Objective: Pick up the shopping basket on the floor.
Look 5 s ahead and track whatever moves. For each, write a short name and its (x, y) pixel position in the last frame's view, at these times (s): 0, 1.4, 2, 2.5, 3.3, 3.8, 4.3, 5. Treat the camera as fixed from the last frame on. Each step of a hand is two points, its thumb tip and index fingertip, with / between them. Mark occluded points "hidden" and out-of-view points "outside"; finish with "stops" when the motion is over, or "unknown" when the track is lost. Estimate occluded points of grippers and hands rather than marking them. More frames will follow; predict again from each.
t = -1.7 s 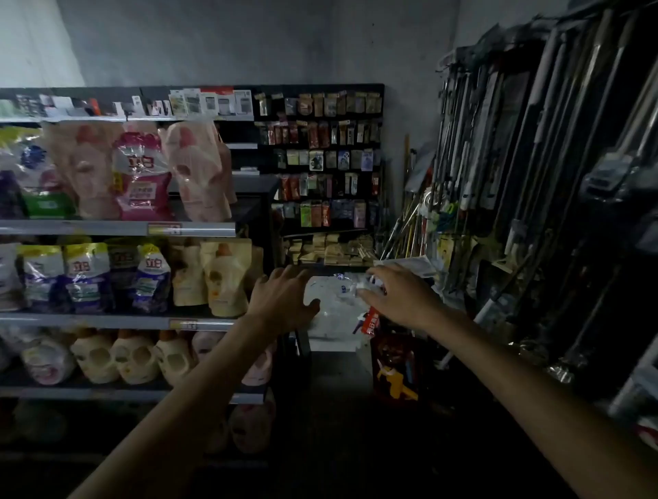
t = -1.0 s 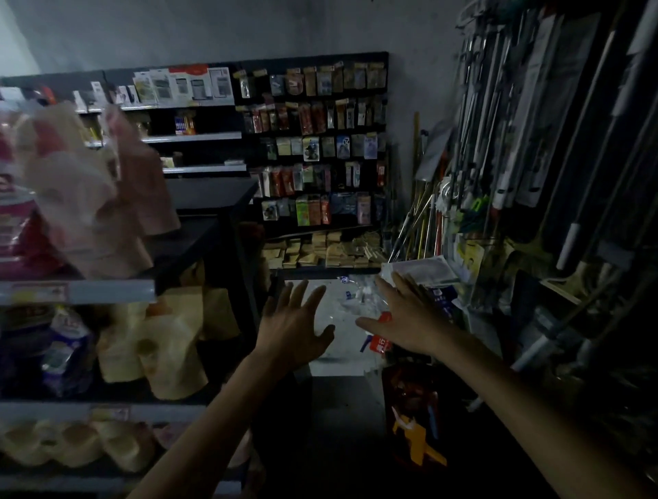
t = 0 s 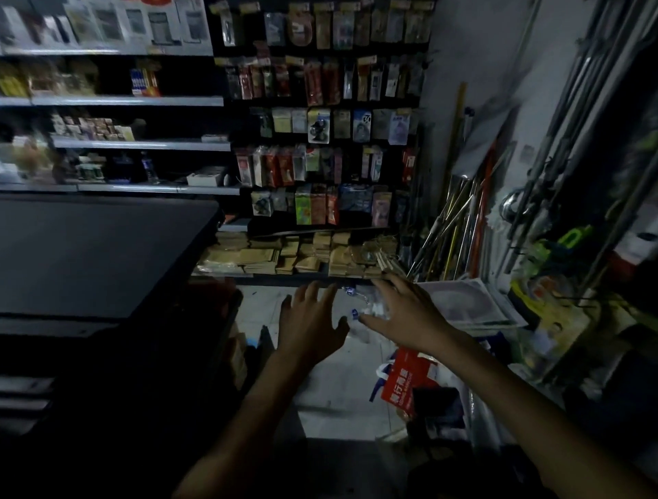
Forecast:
left hand: (348, 318)/(334, 279) (255, 207)/(242, 198) (207, 192)/(194, 188) (174, 189)/(161, 195) (63, 198)/(63, 200) (1, 192)/outside outside outside
right hand: (358, 315)/(371, 278) (276, 193)/(275, 187) (224, 181)/(217, 177) (184, 181)/(175, 178) (80, 184)/(91, 186) (15, 186)/(20, 189) outside outside

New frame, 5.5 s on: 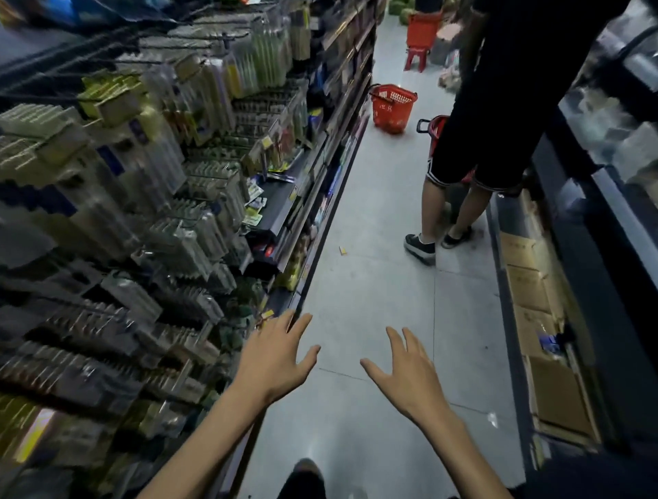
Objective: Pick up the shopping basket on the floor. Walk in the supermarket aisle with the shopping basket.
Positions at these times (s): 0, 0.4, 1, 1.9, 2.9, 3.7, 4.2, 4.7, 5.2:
left hand: (317, 348)/(305, 322) (327, 256)/(323, 247) (344, 177)/(342, 180) (367, 71)/(365, 75) (386, 34)/(385, 35) (398, 39)/(395, 42) (413, 45)/(409, 48) (408, 50)/(404, 54) (405, 62)/(403, 67)
right hand: (366, 356)/(392, 325) (363, 262)/(372, 254) (373, 177)/(378, 178) (385, 78)/(389, 78) (401, 38)/(406, 40) (418, 38)/(419, 39) (426, 36)/(424, 38) (415, 38)/(412, 40) (402, 56)/(396, 60)

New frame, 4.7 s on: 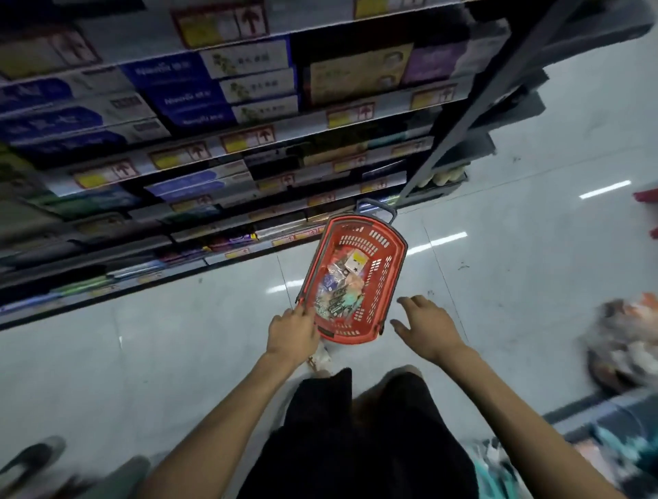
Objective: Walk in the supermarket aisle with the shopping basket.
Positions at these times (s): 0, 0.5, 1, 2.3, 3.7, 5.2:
red plastic shopping basket: (353, 278) (353, 278) (351, 275) (354, 299) outside outside
packaged teal scissors: (344, 302) (344, 302) (347, 297) (363, 327) outside outside
left hand: (313, 324)/(310, 308) (334, 307)/(321, 308) (357, 334)/(341, 338) (324, 363)/(312, 377) outside outside
right hand: (390, 318)/(399, 301) (396, 271)/(386, 254) (401, 242)/(396, 231) (357, 237)/(366, 221) outside outside

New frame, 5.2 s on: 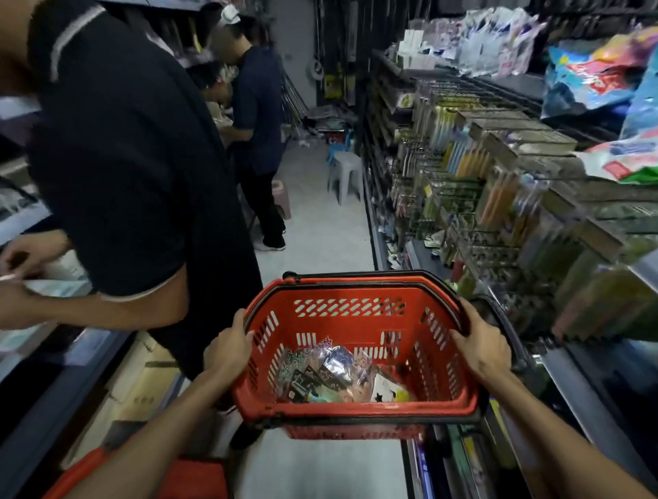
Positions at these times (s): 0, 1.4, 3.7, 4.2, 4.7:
red plastic shopping basket: (357, 352) (351, 209) (335, 132) (341, 132) (342, 116)
packaged teal scissors: (317, 390) (342, 224) (324, 134) (329, 131) (333, 117)
left hand: (253, 328)/(243, 311) (309, 210)/(297, 210) unknown
right hand: (451, 331)/(466, 298) (386, 193)/(388, 180) (359, 124)/(363, 126) (362, 124)/(367, 131) (354, 121)/(355, 121)

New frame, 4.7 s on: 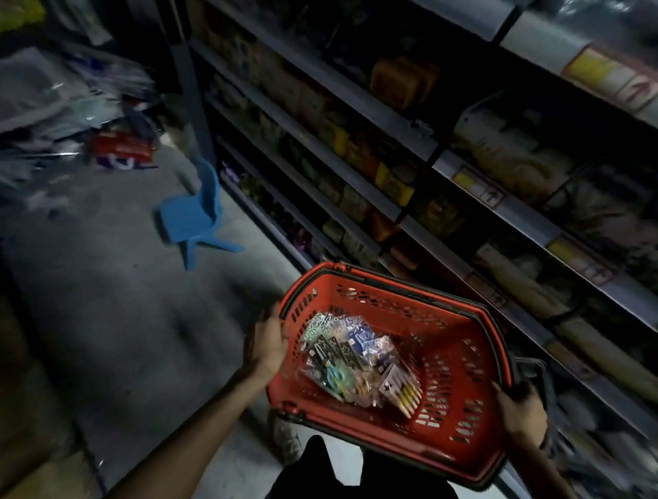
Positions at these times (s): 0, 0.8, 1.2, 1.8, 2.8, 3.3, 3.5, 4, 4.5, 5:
red plastic shopping basket: (389, 370) (355, 347) (319, 340) (315, 335) (305, 322) (311, 306) (318, 306) (336, 295) (336, 283) (335, 286)
packaged teal scissors: (331, 372) (310, 334) (282, 316) (289, 303) (309, 275) (333, 265) (333, 267) (337, 265) (322, 252) (328, 254)
left hand: (283, 324)/(283, 309) (277, 279)/(274, 270) (260, 269)/(260, 263) (284, 251)/(286, 245) (346, 245)/(354, 241) (318, 242)/(321, 224) (313, 254)/(308, 252) (327, 249)/(318, 242) (272, 275)/(275, 266) (281, 268)/(278, 267)
right hand: (502, 413)/(518, 425) (444, 374)/(455, 388) (390, 389)/(397, 406) (354, 408)/(368, 424) (267, 389)/(265, 411) (261, 348)/(257, 368) (267, 342)/(263, 365) (289, 320)/(289, 332) (285, 322)/(290, 326) (340, 336)/(357, 356)

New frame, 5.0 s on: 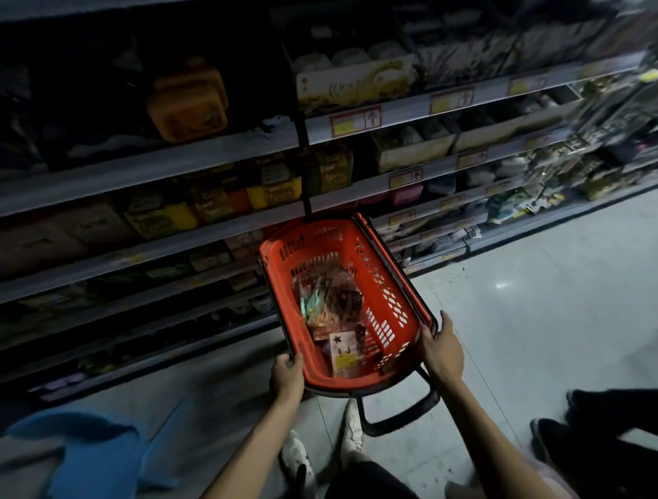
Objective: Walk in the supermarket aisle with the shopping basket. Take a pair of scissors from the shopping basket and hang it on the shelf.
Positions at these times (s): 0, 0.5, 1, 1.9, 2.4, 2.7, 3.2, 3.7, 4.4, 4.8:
packaged teal scissors: (313, 296) (326, 294) (323, 287) (313, 291) (316, 289) (326, 284) (323, 278) (338, 293) outside outside
packaged pink scissors: hidden hidden hidden hidden hidden hidden (333, 306) (383, 354) outside outside
left hand: (302, 356)/(297, 359) (299, 369)/(293, 358) (310, 341)/(313, 332) (299, 297)/(304, 299) (299, 296)/(304, 299) (303, 295)/(307, 293) (327, 277)/(329, 268) (342, 287)/(352, 277) outside outside
right hand: (421, 321)/(438, 312) (421, 340)/(426, 326) (372, 357)/(367, 336) (327, 295)/(330, 298) (324, 301)/(327, 300) (336, 302)/(339, 297) (340, 300)/(344, 298) (405, 359)/(411, 356) outside outside

